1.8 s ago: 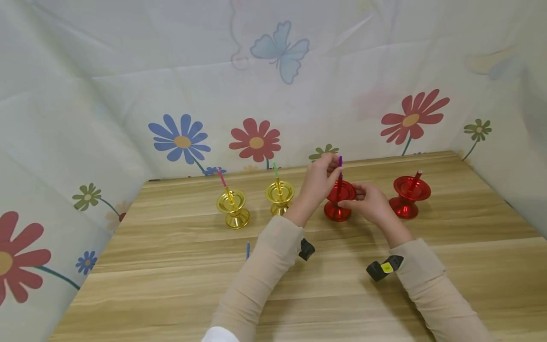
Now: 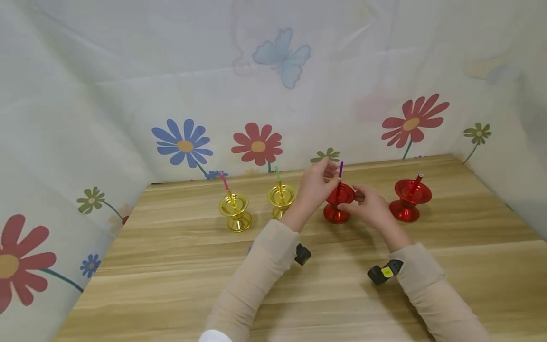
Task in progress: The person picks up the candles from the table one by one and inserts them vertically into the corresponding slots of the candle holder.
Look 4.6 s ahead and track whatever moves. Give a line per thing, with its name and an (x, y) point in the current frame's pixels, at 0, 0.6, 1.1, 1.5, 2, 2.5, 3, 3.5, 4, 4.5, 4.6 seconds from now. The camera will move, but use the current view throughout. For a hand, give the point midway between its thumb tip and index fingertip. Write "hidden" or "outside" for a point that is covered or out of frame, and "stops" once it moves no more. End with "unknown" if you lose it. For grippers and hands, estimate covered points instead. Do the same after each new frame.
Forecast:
blue candle: (250, 255) (250, 255) (250, 255) (250, 255) (249, 257) (248, 253) (249, 251) (268, 236) (291, 223) (317, 215) (323, 212)
left hand: (332, 173) (306, 196) (268, 223) (246, 244) (244, 253) (240, 256) (242, 255) (262, 239) (287, 227) (312, 219) (318, 218)
right hand: (339, 194) (360, 184) (393, 185) (412, 187) (422, 190) (414, 192) (411, 192) (406, 192) stops

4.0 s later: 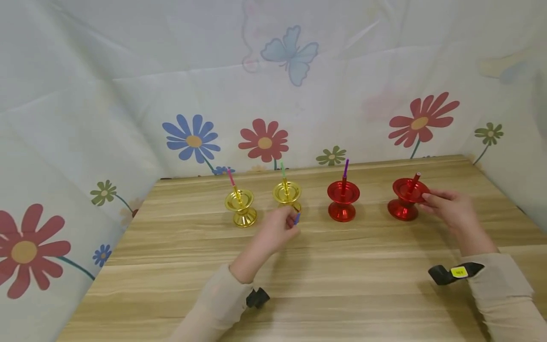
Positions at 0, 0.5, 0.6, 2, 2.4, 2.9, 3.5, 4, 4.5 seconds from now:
blue candle: (296, 219) (321, 213) (328, 210) (408, 169) (416, 161) (417, 160) (424, 160) stops
left hand: (291, 224) (316, 217) (322, 215) (399, 172) (409, 163) (411, 163) (417, 165) stops

